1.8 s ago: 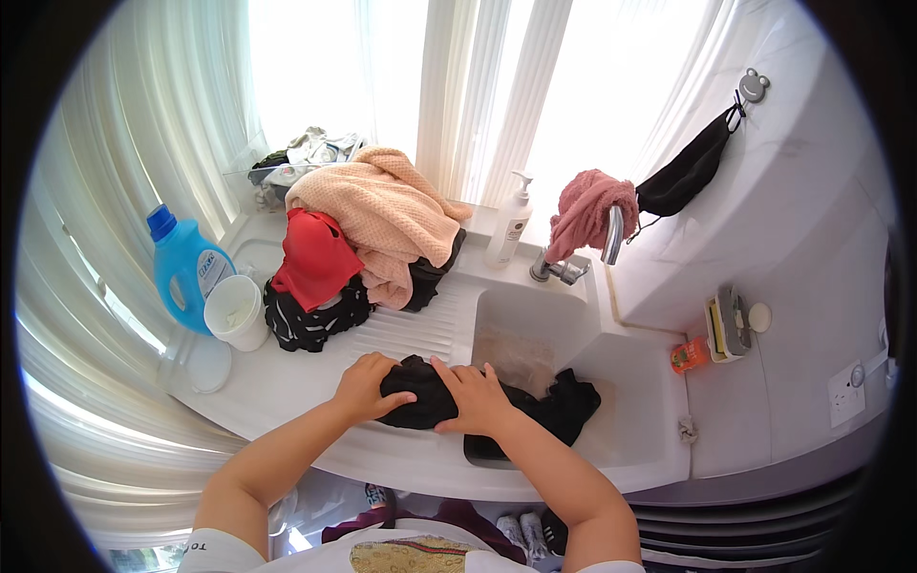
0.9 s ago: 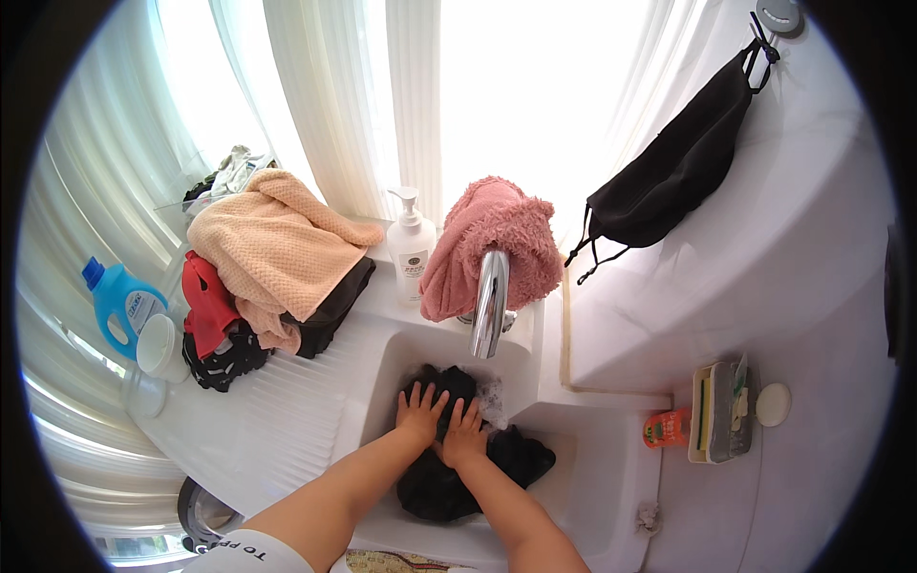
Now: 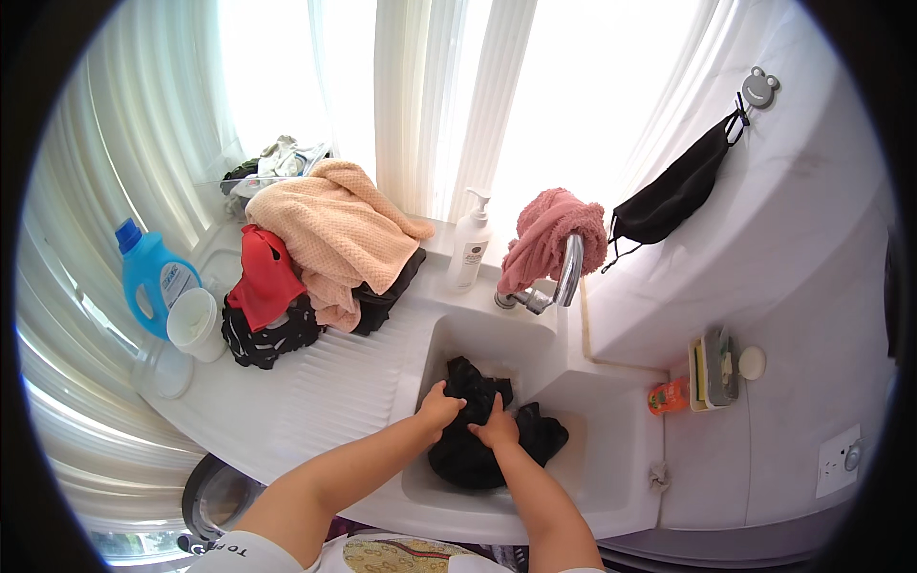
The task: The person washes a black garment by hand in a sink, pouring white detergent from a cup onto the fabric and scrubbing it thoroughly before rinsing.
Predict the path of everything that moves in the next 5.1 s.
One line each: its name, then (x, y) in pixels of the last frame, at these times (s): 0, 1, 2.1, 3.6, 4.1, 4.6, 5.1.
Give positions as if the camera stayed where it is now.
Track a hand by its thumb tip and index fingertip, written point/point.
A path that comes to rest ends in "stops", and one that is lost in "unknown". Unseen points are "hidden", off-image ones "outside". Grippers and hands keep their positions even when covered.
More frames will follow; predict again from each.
black garment: (477, 437) (450, 440) (429, 436) (431, 432) (437, 432) (439, 439) (447, 442)
left hand: (463, 400)/(442, 381) (415, 416)/(398, 383) (336, 411)/(343, 391) (357, 411)/(357, 396) (370, 436)/(358, 417) (358, 430)/(349, 422) (363, 429)/(357, 412)
right hand: (469, 424)/(498, 395) (459, 429)/(469, 402) (457, 420)/(479, 404) (353, 451)/(363, 436) (359, 452)/(360, 411) (350, 462)/(357, 416) (350, 457)/(363, 408)

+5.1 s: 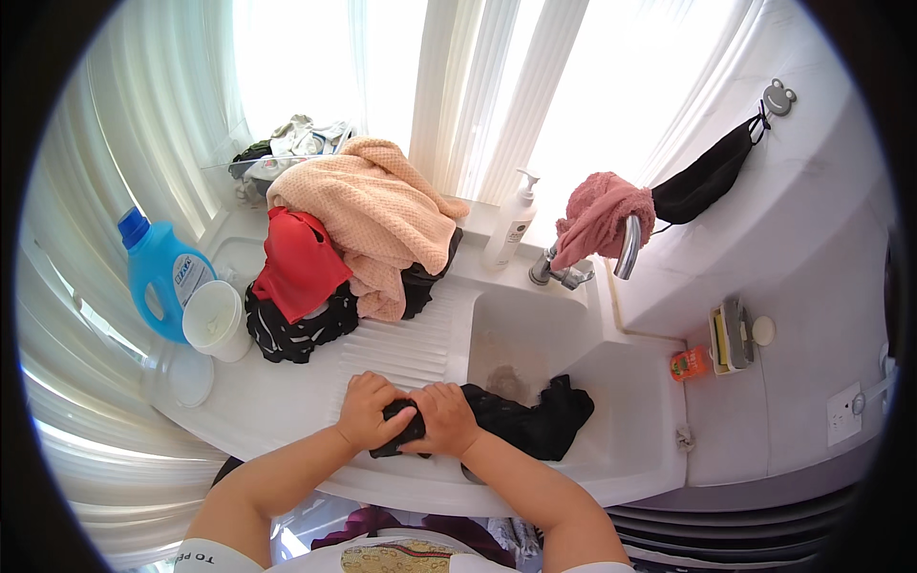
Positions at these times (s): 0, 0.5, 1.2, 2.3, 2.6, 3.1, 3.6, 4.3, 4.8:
black garment: (499, 420) (479, 415) (547, 370) (471, 383) (464, 394) (460, 400) (470, 410) (471, 368) (470, 372)
left hand: (413, 417)/(403, 400) (441, 427)/(424, 366) (520, 406)/(495, 375) (401, 356)/(383, 355) (408, 420)/(387, 405) (404, 432)/(390, 420) (393, 433)/(381, 429) (395, 325)/(384, 325) (400, 310)/(390, 304)
right hand: (399, 447)/(409, 394) (527, 442)/(520, 392) (594, 337)/(589, 327) (400, 373)/(412, 350) (410, 435)/(422, 409) (410, 448)/(411, 407) (407, 455)/(419, 440) (395, 358)/(413, 323) (398, 339)/(421, 311)

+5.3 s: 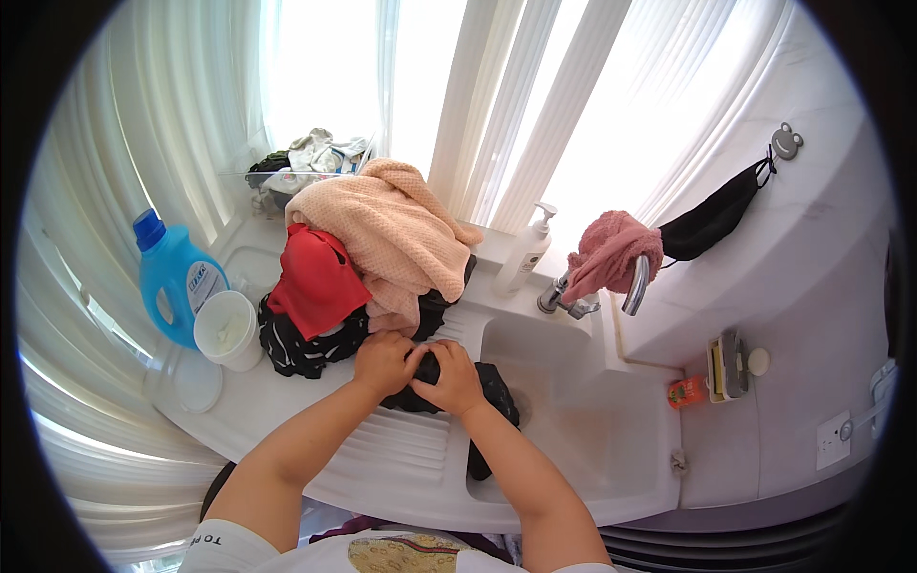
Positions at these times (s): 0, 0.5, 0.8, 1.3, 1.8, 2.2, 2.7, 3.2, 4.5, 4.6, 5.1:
black garment: (487, 397) (492, 409) (519, 412) (428, 355) (474, 404) (495, 390) (496, 395) (493, 390) (477, 429) (483, 438) (611, 432)
left hand: (423, 352)/(412, 351) (454, 375)/(461, 397) (477, 395)/(473, 397) (350, 325)/(370, 316) (421, 406)/(410, 375) (423, 344)/(411, 325) (418, 336)/(398, 319) (425, 355)/(406, 337) (411, 451)/(409, 421) (426, 444)/(426, 423) (610, 444)/(589, 380)
right hand: (408, 384)/(424, 340) (543, 390)/(545, 377) (561, 375)/(559, 355) (438, 356)/(448, 319) (431, 397)/(445, 391) (414, 377)/(441, 349) (409, 381)/(434, 333) (417, 373)/(440, 329) (451, 466)/(461, 435) (498, 460)/(500, 439) (667, 401)/(659, 388)

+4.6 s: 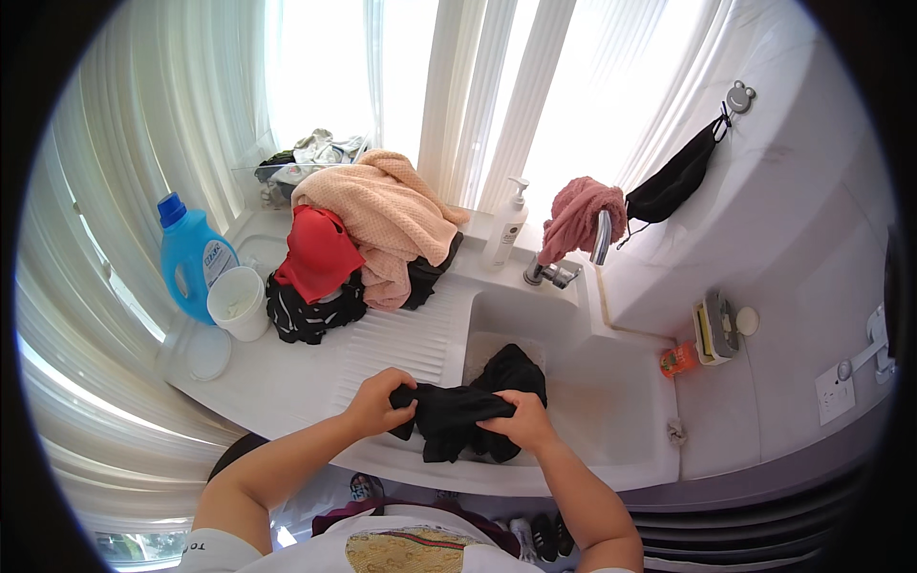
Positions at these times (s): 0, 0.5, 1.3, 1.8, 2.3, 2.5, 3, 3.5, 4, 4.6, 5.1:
black garment: (473, 408) (607, 390) (532, 418) (523, 426) (526, 430) (520, 420) (546, 418) stops
white plastic detergent cup: (238, 302) (238, 302) (238, 302) (238, 302) (238, 302) (238, 302) (238, 302) (297, 323) (514, 361) (528, 382) (513, 367)
left hand: (413, 406)/(412, 385) (592, 400)/(569, 342) (492, 404)/(498, 359) (479, 398)/(478, 390) (490, 410)/(488, 398) (490, 418)/(494, 407) (244, 321)/(258, 340) (287, 351)/(271, 354) (504, 390)/(477, 380) (519, 397)/(495, 391) (514, 374)/(485, 372)
right hand: (481, 420)/(484, 401) (643, 351)/(635, 341) (491, 412)/(501, 376) (511, 411)/(515, 399) (528, 417)/(530, 405) (523, 399)/(528, 375) (430, 355)/(434, 338) (391, 356)/(393, 347) (513, 376)/(507, 360) (498, 405)/(494, 402) (494, 384)/(482, 386)

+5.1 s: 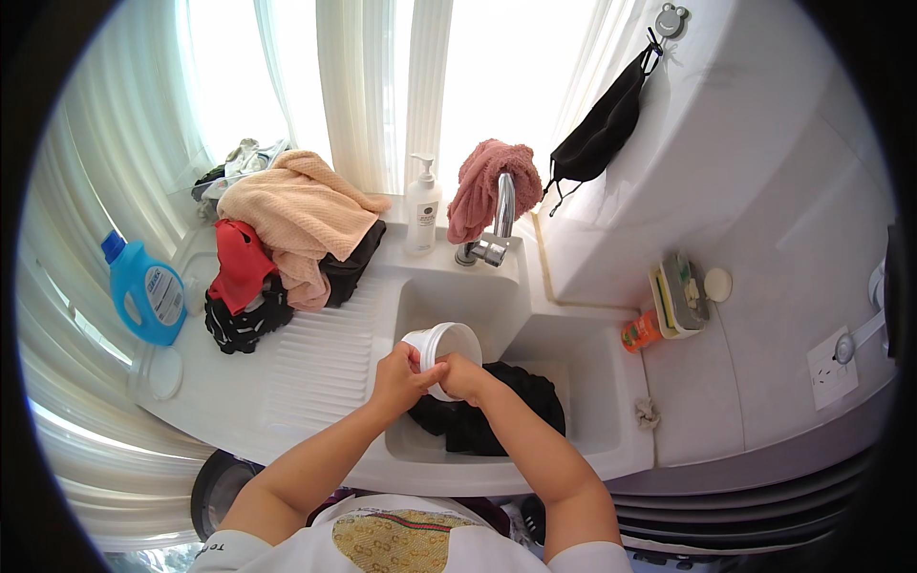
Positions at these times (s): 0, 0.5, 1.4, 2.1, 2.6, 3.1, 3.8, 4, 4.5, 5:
black garment: (494, 411) (494, 411) (493, 404) (475, 402) (479, 390) (496, 403) (500, 404) (504, 403) (477, 404) (462, 361)
white plastic detergent cup: (443, 358) (379, 337) (246, 352) (219, 368) stops
left hand: (447, 366)/(417, 365) (358, 344)/(343, 350) (216, 367)/(227, 383) (189, 393)/(206, 414) (437, 355)/(430, 317) (429, 364)/(416, 351) (438, 351)/(450, 362) (438, 353)/(450, 358) (442, 358)/(419, 339) (393, 346)/(395, 316)
right hand: (433, 377)/(421, 379) (507, 370)/(500, 364) (438, 398)/(412, 386) (468, 381)/(471, 351) (487, 346)/(483, 337) (454, 361)/(474, 336) (439, 373)/(449, 380) (447, 358)/(455, 364) (458, 360)/(472, 347) (464, 345)/(461, 332)

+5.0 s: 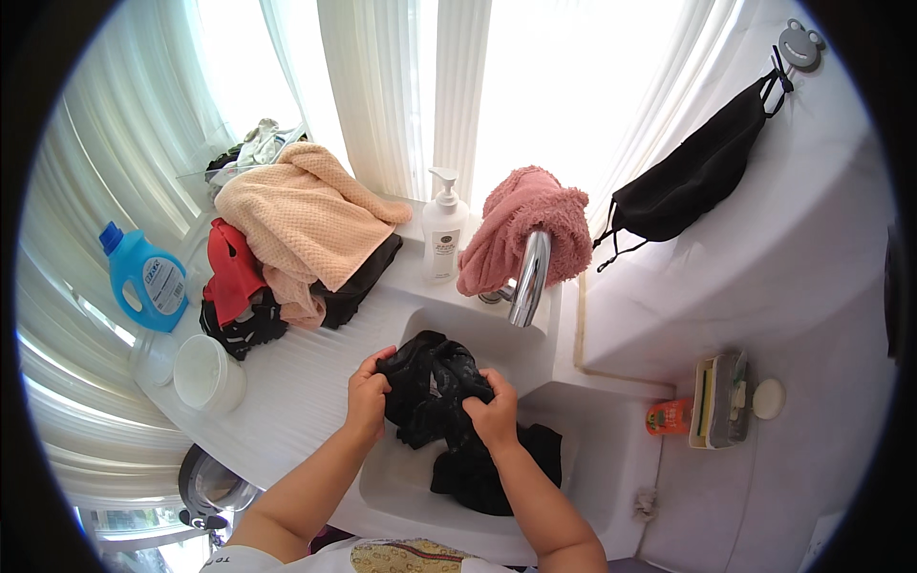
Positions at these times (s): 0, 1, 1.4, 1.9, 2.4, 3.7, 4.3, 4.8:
black garment: (458, 415) (338, 380) (356, 413) (376, 373) (363, 416) (383, 417) (386, 440) (387, 436)
left hand: (386, 384)/(396, 348) (268, 376)/(264, 359) (313, 363)/(310, 341) (297, 369)/(298, 358) (306, 372)/(312, 353) (321, 362)/(311, 364) (324, 440)/(319, 422) (324, 429)/(311, 427)
right hand: (465, 396)/(465, 381) (355, 380)/(351, 359) (358, 397)/(378, 368) (407, 380)/(419, 381) (323, 442)/(328, 373) (324, 381)/(337, 380) (324, 447)/(336, 430) (326, 447)/(336, 446)

